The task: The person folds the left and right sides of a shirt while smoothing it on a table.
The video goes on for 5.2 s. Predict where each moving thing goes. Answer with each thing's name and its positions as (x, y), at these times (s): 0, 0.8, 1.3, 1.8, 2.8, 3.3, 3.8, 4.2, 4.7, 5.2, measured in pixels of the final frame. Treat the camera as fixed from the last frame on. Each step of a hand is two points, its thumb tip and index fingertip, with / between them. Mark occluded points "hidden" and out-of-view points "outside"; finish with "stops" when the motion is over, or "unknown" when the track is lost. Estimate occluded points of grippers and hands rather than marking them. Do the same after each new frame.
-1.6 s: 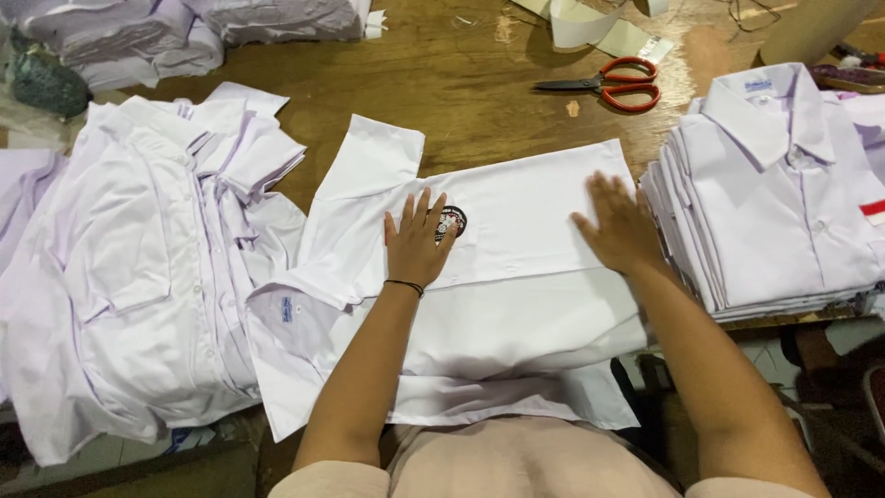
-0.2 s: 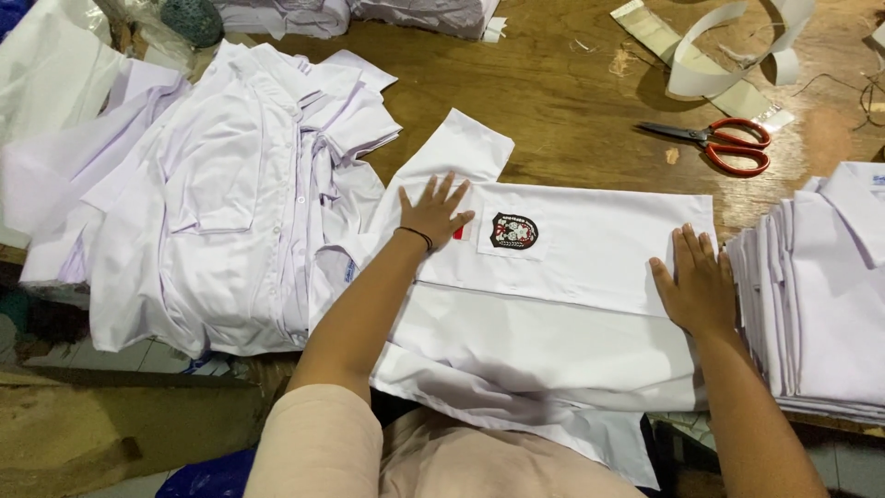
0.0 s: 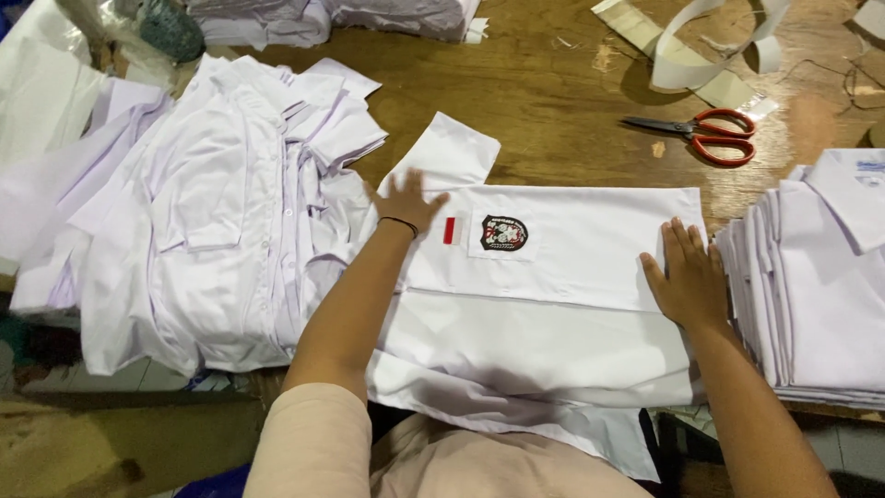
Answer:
left hand: (446, 192)/(419, 170) (447, 159)/(428, 139) (492, 273)/(487, 231) (425, 283)/(407, 251) (312, 288)/(341, 263) (311, 289)/(345, 280) (405, 236)/(390, 211) (419, 239)/(397, 203) (408, 216)/(379, 185) (375, 197)/(364, 204)

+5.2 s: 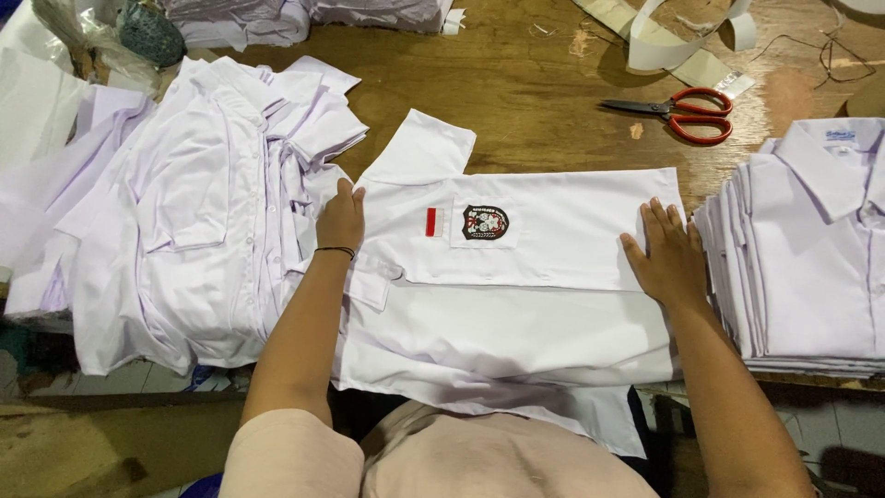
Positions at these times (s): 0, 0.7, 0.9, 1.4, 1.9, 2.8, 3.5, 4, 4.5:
left hand: (361, 188)/(352, 197) (359, 193)/(348, 200) (360, 192)/(356, 185) (494, 222)/(480, 198) (493, 223)/(477, 194) (499, 222)/(482, 195) (487, 224)/(475, 197) stops
right hand: (624, 235)/(643, 210) (626, 237)/(645, 210) (628, 236)/(647, 210) (510, 229)/(519, 202) (569, 215)/(583, 189) (510, 219)/(523, 187) (567, 203)/(579, 177) (600, 198)/(622, 169) (484, 230)/(492, 203)

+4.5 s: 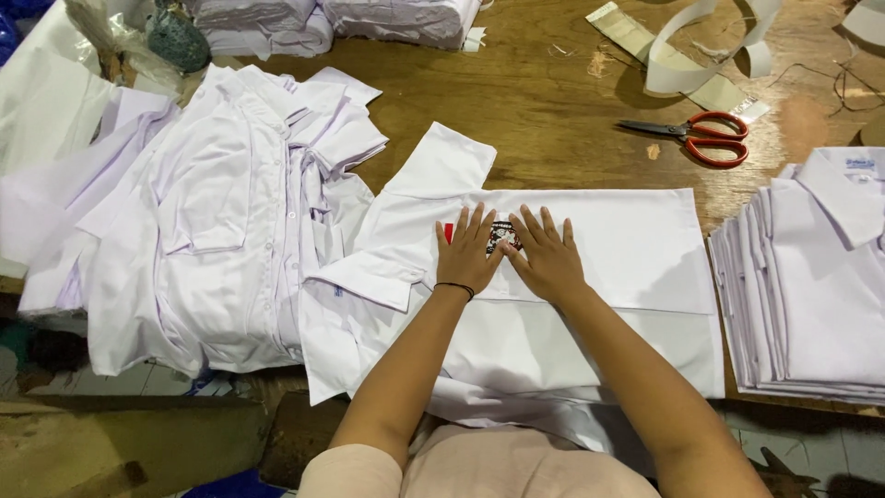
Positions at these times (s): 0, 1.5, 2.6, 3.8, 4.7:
left hand: (505, 243)/(494, 214) (447, 229)/(427, 202) (438, 224)/(417, 199) stops
right hand: (505, 246)/(512, 219) (636, 238)/(653, 213) (573, 242)/(584, 214) (644, 210)/(664, 186) (505, 248)/(520, 214)

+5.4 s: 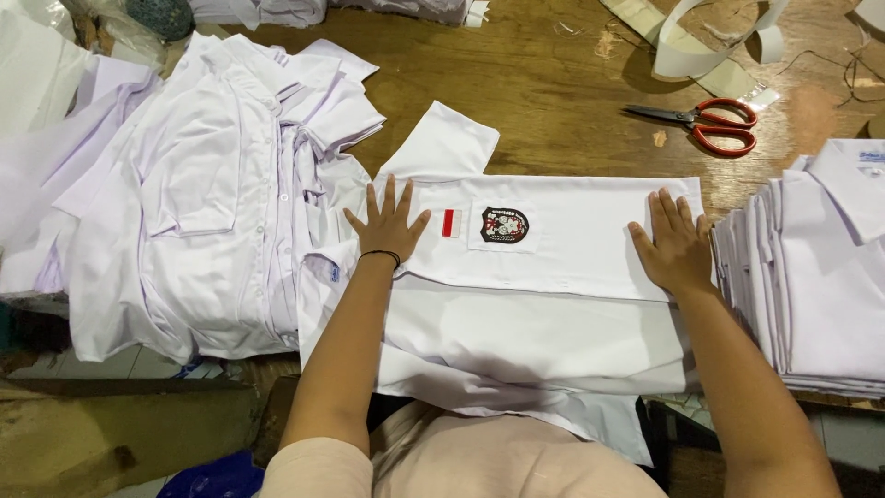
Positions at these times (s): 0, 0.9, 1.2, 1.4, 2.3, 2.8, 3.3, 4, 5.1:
left hand: (427, 211)/(408, 185) (427, 207)/(408, 180) (427, 207)/(408, 180) (426, 206)/(408, 180) (513, 233)/(499, 203) (507, 231)/(497, 201) (508, 231)/(497, 202) (443, 209)/(423, 185) (438, 207)/(421, 184)
right hand: (633, 226)/(653, 197) (581, 240)/(597, 210) (617, 240)/(635, 211) (617, 239)/(634, 212) (535, 237)/(550, 204) (538, 229)/(552, 200) (636, 222)/(657, 195) (636, 212)/(659, 191) (555, 205)/(568, 179)

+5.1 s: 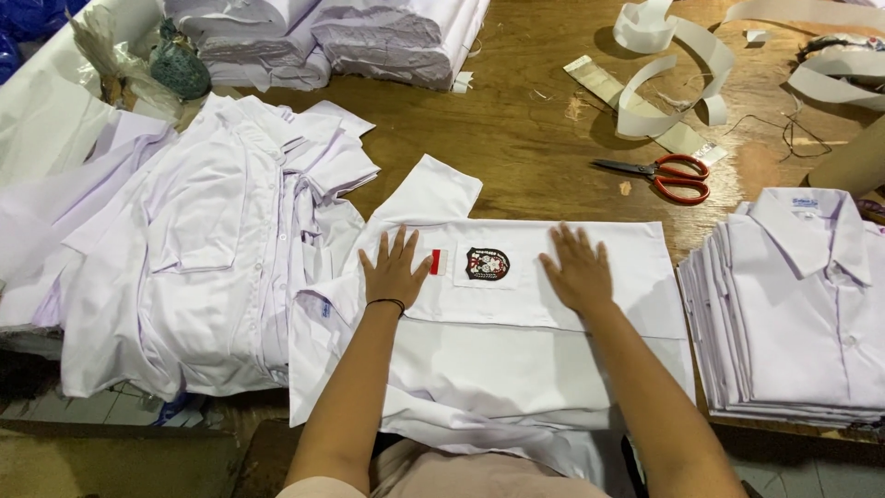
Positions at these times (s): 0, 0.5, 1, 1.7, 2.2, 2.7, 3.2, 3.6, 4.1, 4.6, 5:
left hand: (430, 257)/(415, 235) (442, 258)/(431, 227) (554, 275)/(546, 243) (444, 256)/(428, 233) (440, 255)/(423, 233) (433, 256)/(419, 233) (491, 266)/(475, 236) (507, 277)/(499, 251) (417, 261)/(402, 239) (495, 266)/(491, 242) (414, 254)/(404, 232)
right hand: (540, 255)/(552, 231) (584, 257)/(600, 237) (586, 255)/(602, 237) (588, 257)/(602, 240) (480, 268)/(493, 238) (532, 264)/(544, 239) (583, 265)/(599, 244) (586, 264)/(601, 244) (605, 264)/(621, 243) (514, 268)/(516, 243) (600, 255)/(616, 230)

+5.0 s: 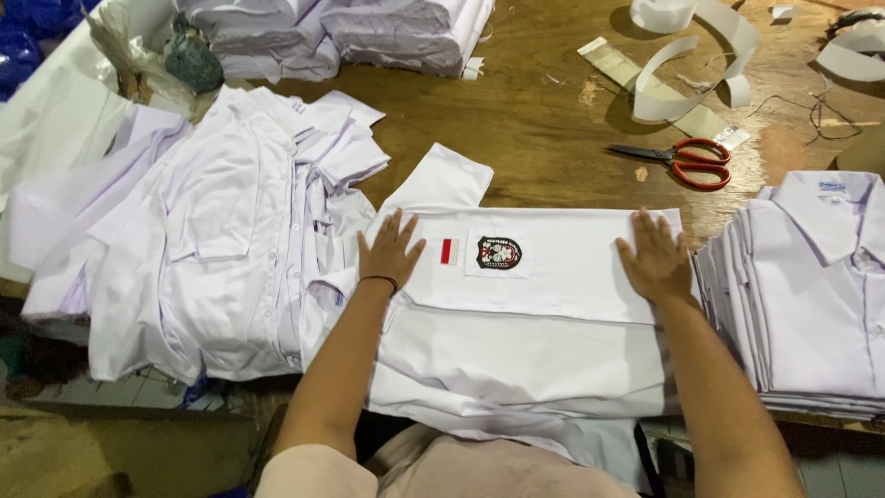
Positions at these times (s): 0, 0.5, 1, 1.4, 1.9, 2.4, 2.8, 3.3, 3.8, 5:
white short-sleeved shirt with pocket badge and red flag patch: (495, 314) (495, 314) (495, 314) (495, 314) (495, 314) (512, 321) (505, 326) (518, 279) (521, 278) (521, 287)
left hand: (426, 241)/(416, 219) (516, 285)/(505, 252) (439, 266)/(427, 237) (499, 215)/(487, 189) (458, 178)/(444, 161) (405, 208)/(393, 194) (401, 208)/(393, 204) (391, 134)/(382, 139) (421, 216)/(409, 184) (434, 399)/(434, 383)
right hand: (616, 240)/(632, 214) (526, 284)/(539, 252) (629, 292)/(643, 261) (625, 285)/(639, 259) (631, 285)/(643, 259) (657, 250)/(669, 231) (667, 227)/(675, 215) (716, 147)/(706, 151) (630, 218)/(646, 197) (570, 423)/(548, 402)

